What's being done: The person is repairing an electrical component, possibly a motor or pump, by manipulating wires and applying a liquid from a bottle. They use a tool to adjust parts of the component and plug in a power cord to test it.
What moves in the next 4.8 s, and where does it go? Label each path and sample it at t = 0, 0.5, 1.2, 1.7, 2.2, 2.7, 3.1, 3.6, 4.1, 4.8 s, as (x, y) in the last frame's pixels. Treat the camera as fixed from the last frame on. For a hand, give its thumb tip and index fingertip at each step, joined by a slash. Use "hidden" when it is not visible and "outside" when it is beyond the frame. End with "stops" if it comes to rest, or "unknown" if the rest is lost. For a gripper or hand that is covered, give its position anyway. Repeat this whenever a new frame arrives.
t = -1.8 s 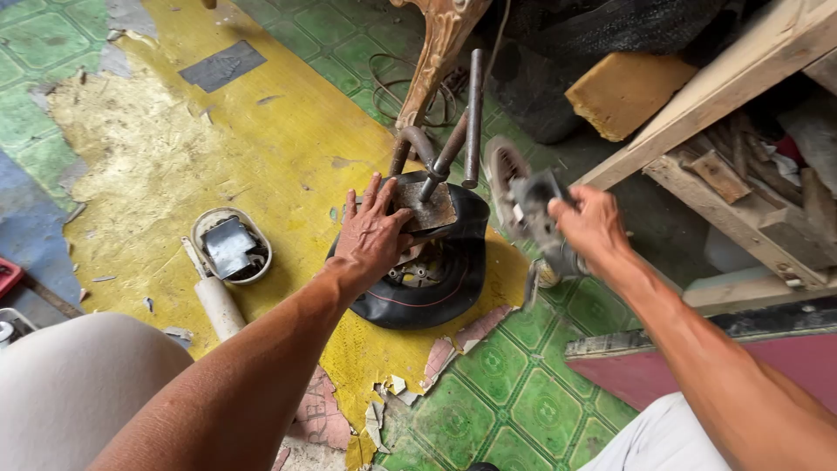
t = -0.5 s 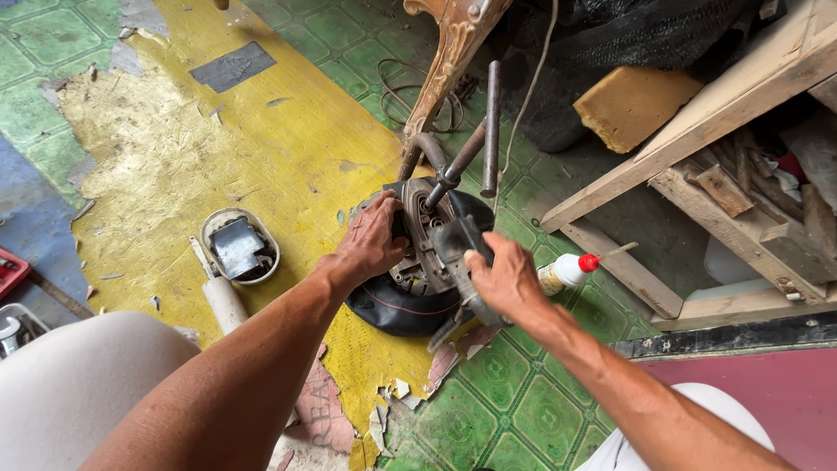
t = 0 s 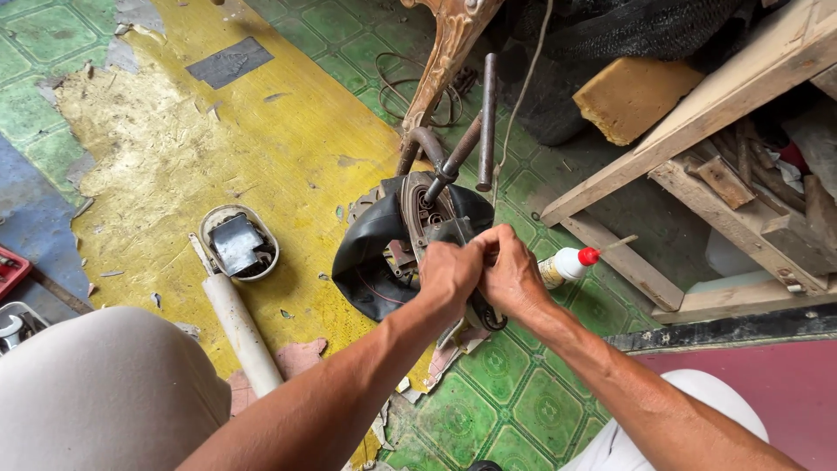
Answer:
metal T-handle press screw: (484, 123) (476, 123) (477, 125) (473, 124) (479, 115) (472, 117) (473, 116) (477, 120) (474, 117) (463, 129)
left hand: (479, 240)/(465, 266) (474, 229)/(457, 257) (476, 228)/(458, 257) (472, 232)/(455, 258) (472, 231)/(456, 260) (472, 231)/(456, 261) (473, 229)/(459, 257) (472, 227)/(457, 259) (468, 228)/(451, 258) (463, 229)/(446, 261)
right hand: (472, 259)/(481, 243) (476, 133)/(472, 83) (481, 131)/(494, 102) (487, 127)/(472, 99) (494, 117)/(482, 95) (467, 122)/(478, 113) (483, 119)/(507, 117) (471, 125)/(506, 136) (463, 114)/(498, 130) (468, 154)/(486, 110)

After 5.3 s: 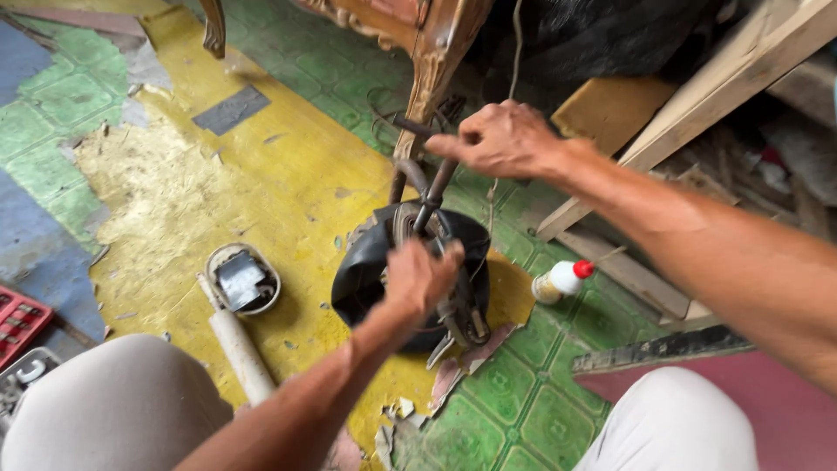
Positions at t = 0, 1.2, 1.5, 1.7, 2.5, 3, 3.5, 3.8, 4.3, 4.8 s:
old metal clothes iron: (438, 268) (438, 226) stops
metal T-handle press screw: (449, 147) (449, 179) (453, 193) (464, 200) (469, 206) (457, 216) (436, 195) (449, 195) (480, 191) hidden
left hand: (457, 244)/(424, 265) (454, 153)/(403, 138) (447, 218)/(437, 225) (460, 248)/(457, 244) (483, 254)/(509, 283) (476, 250)/(456, 275) (426, 176)/(419, 196) (440, 163)/(436, 182) (516, 166)/(504, 178) (485, 114)/(459, 134)
right hand: (432, 149)/(483, 163) (483, 176)/(457, 187) (484, 172)/(467, 220) (496, 188)/(479, 226) (493, 234)/(464, 210) (467, 246)/(466, 239) (434, 229)/(469, 223) (432, 225)/(464, 250) (424, 257)/(414, 274) unknown

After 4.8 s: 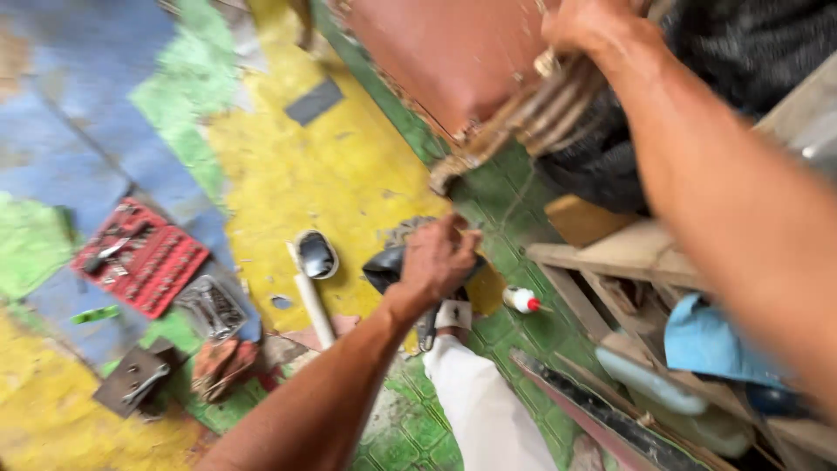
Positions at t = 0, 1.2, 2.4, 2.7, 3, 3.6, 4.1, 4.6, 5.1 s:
beige power cord with plug: hidden (802, 390) (752, 362) (740, 356) (744, 356) (794, 376) outside outside outside
left hand: (478, 232)/(463, 226) outside/(798, 342) (754, 378)/(711, 348) (740, 373)/(699, 345) (747, 385)/(708, 359) (792, 394)/(777, 343) (822, 376)/outside (807, 377)/outside (813, 379)/outside

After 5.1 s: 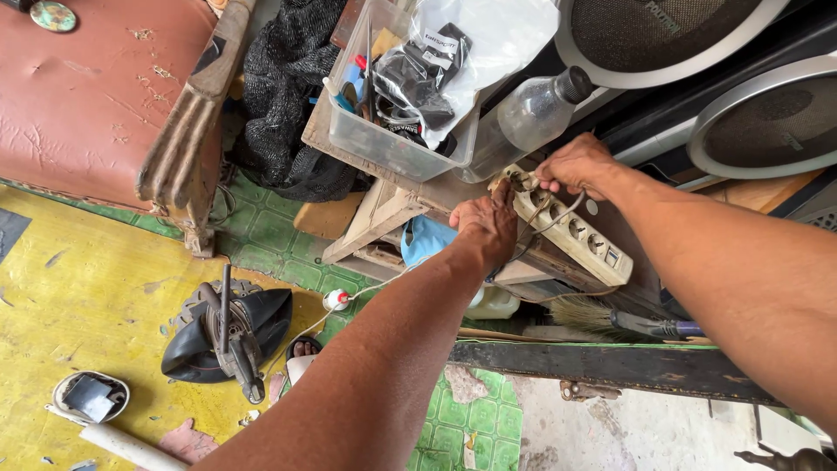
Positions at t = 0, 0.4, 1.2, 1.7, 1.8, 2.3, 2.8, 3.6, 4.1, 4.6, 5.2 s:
beige power cord with plug: (536, 233) (535, 235) (530, 224) (506, 224) (494, 228) (414, 263) (407, 269) (370, 282) stops
left hand: (498, 235)/(505, 199) (497, 236)/(504, 202) (500, 238)/(504, 208) (467, 227)/(467, 227) (446, 235)/(441, 234) (246, 253)/(235, 263) (195, 302)/(191, 308) (227, 261)/(211, 276) unknown
right hand: (542, 173)/(541, 174) (530, 174)/(536, 174) (523, 182)/(527, 173) (537, 164)/(563, 153) (552, 158)/(572, 154) (421, 226)/(416, 225) (328, 296)/(329, 296) (290, 287)/(297, 291) (280, 238)/(283, 238) (243, 232)/(248, 226) (223, 240)/(220, 228)

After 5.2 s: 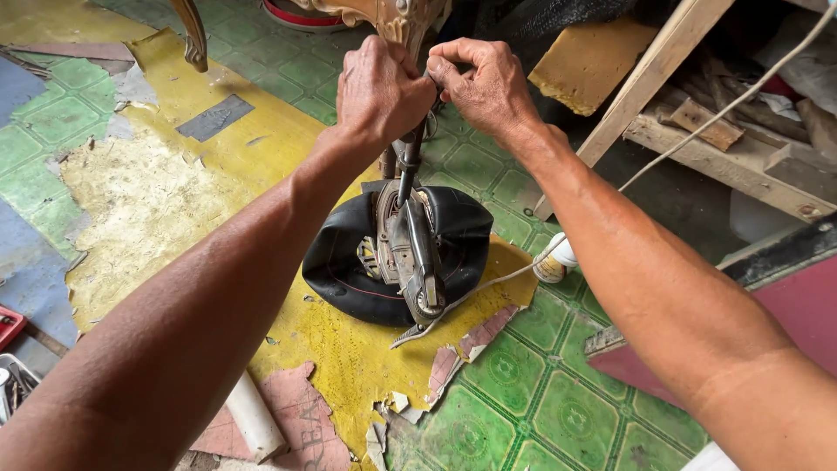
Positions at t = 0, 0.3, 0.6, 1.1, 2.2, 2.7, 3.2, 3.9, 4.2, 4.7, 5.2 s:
metal T-handle press screw: (418, 115) (421, 103) (422, 104) (424, 97) stops
left hand: (418, 76)/(412, 79) (411, 98)/(396, 111) (420, 121)/(402, 134) (428, 118)/(416, 128) (423, 141)/(421, 120) (425, 129)/(421, 122) (422, 125)/(422, 122) (418, 128)/(415, 131) (419, 127)/(414, 128) (418, 126)/(412, 132) (421, 125)/(417, 126)
right hand: (424, 58)/(423, 51) (437, 88)/(426, 66) (441, 143)/(433, 102) (438, 135)/(435, 99) (412, 167)/(431, 101) (416, 159)/(429, 99) stops

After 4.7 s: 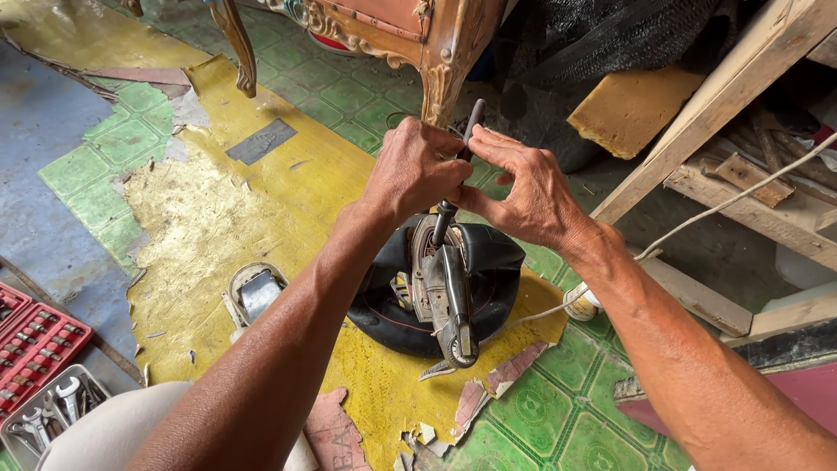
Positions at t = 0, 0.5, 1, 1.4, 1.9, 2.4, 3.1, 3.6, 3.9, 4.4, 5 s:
left hand: (456, 169)/(449, 173) (459, 168)/(454, 167) (458, 169)/(451, 173) (458, 169)/(454, 172) (459, 168)/(458, 169) (460, 169)/(458, 167) (460, 171)/(458, 168) (462, 171)/(462, 159) (463, 172)/(463, 156) (461, 169)/(459, 167) (461, 167)/(462, 160)

